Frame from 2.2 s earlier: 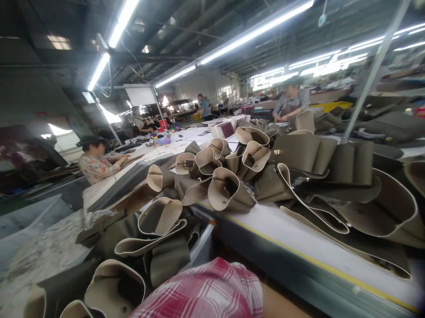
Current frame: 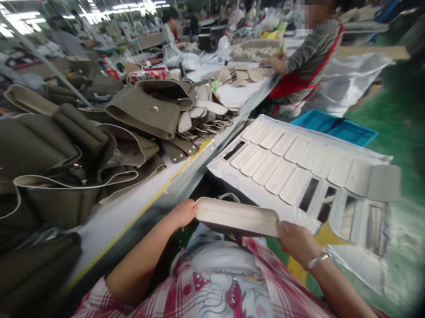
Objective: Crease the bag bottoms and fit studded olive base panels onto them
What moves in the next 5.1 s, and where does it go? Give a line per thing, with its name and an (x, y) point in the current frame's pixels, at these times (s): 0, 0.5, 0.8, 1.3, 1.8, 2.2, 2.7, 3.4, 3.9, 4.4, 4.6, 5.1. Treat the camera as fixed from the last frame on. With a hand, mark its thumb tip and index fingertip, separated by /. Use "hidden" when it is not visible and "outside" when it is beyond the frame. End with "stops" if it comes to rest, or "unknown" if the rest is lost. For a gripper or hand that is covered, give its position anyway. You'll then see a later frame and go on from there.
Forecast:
olive bag with cream bottom panel: (236, 218) (237, 218) (238, 217) (239, 217) (235, 218) (228, 219) (238, 217) (233, 217) stops
right hand: (284, 238)/(277, 232) (286, 234)/(279, 232) (285, 231)/(277, 229) (278, 222)/(279, 231) (221, 200)/(218, 192) (208, 198)/(206, 200) (284, 210)/(292, 225) (280, 223)/(286, 236) (278, 225)/(289, 236) (277, 221)/(287, 234) (281, 216)/(284, 234) (270, 219)/(284, 232)

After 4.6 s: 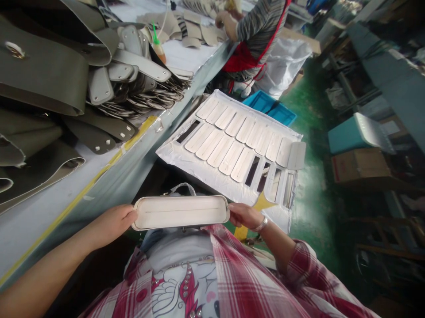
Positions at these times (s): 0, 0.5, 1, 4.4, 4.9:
right hand: (230, 204)/(232, 219) (219, 208)/(232, 217) (220, 208)/(231, 217) unknown

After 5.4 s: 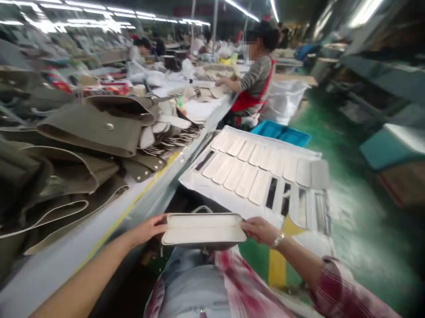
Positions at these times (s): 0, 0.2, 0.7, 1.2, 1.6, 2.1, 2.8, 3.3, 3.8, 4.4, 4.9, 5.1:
olive bag with cream bottom panel: (203, 230) (209, 233) (216, 235) (218, 239) (213, 237) (206, 235) (203, 232) (203, 233) (209, 231) (208, 234) (207, 231) (206, 230)
left hand: (171, 226)/(177, 215) (195, 225)/(202, 210) (223, 221)/(229, 220) (221, 227)/(230, 224) (216, 226)/(228, 222) (201, 222)/(212, 220) (178, 223)/(191, 219) (170, 223)/(181, 219) (178, 226)/(190, 217) (222, 249)/(221, 250) (220, 243)/(219, 247) (221, 241)/(220, 246)
right hand: (243, 227)/(254, 239) (244, 225)/(247, 222) (240, 219)/(235, 221) (241, 223)/(237, 226) (228, 219)/(229, 221) (224, 222)/(218, 222) (197, 219)/(190, 221) (181, 219)/(176, 222) (224, 217)/(216, 215) (240, 249)/(237, 248) (239, 242)/(244, 237) (236, 242)/(250, 256)

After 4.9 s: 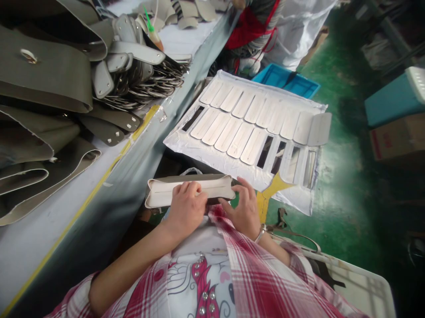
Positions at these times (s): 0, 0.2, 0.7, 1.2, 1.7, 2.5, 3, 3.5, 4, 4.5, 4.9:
olive bag with cream bottom panel: (190, 190) (190, 189) (188, 185) (186, 183) (183, 183) (176, 180) (173, 179) (185, 189) (196, 188) (193, 186) (194, 183)
yellow plastic creasing tool: (272, 188) (272, 188) (272, 188) (272, 188) (272, 188) (272, 188) (272, 188) (272, 188) (286, 184) (284, 187) (283, 190)
left hand: (204, 200)/(204, 204) (205, 198)/(204, 202) (203, 192)/(202, 195) (182, 196)/(178, 200) (179, 193)/(178, 198) (148, 194)/(148, 198) (139, 195)/(139, 179) (151, 199)/(153, 178) (211, 197)/(215, 174) (232, 201)/(243, 184) (232, 198)/(241, 184)
right hand: (224, 198)/(230, 192) (221, 198)/(234, 209) (210, 190)/(206, 206) (201, 186)/(195, 203) (184, 189)/(181, 205) (162, 187)/(161, 206) (143, 189)/(143, 209) (167, 195)/(164, 218) (271, 189)/(278, 192) unknown

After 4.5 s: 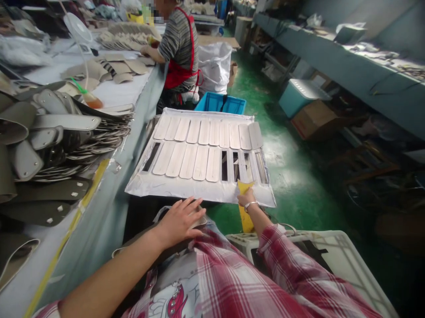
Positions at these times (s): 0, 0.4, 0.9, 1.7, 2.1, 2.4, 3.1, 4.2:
yellow plastic creasing tool: (242, 198) (241, 203) (215, 208) (211, 203) (205, 203) (232, 209) (218, 226) (216, 226)
left hand: (201, 233)/(206, 212) (200, 230)/(204, 213) (183, 190)/(188, 199) (185, 204)/(188, 215) (185, 206)/(189, 203) (195, 205)/(200, 207) (199, 235)/(195, 200) (191, 224)/(199, 201)

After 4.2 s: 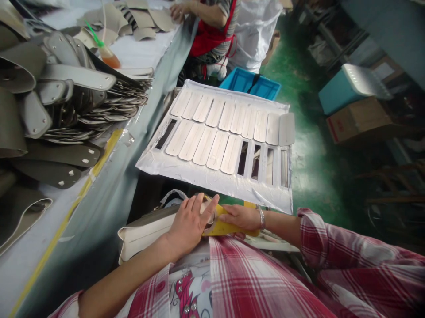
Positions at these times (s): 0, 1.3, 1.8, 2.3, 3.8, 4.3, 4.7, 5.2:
olive bag with cream bottom panel: (163, 231) (164, 232) (162, 233) (175, 229) hidden hidden (157, 221) (159, 234)
yellow plastic creasing tool: (226, 223) hidden (237, 185) (215, 182) (112, 218) (118, 218) (131, 218) (151, 221)
left hand: (202, 219)/(217, 197) (201, 221)/(204, 200) (203, 227)/(203, 203) (205, 233)/(203, 205) unknown

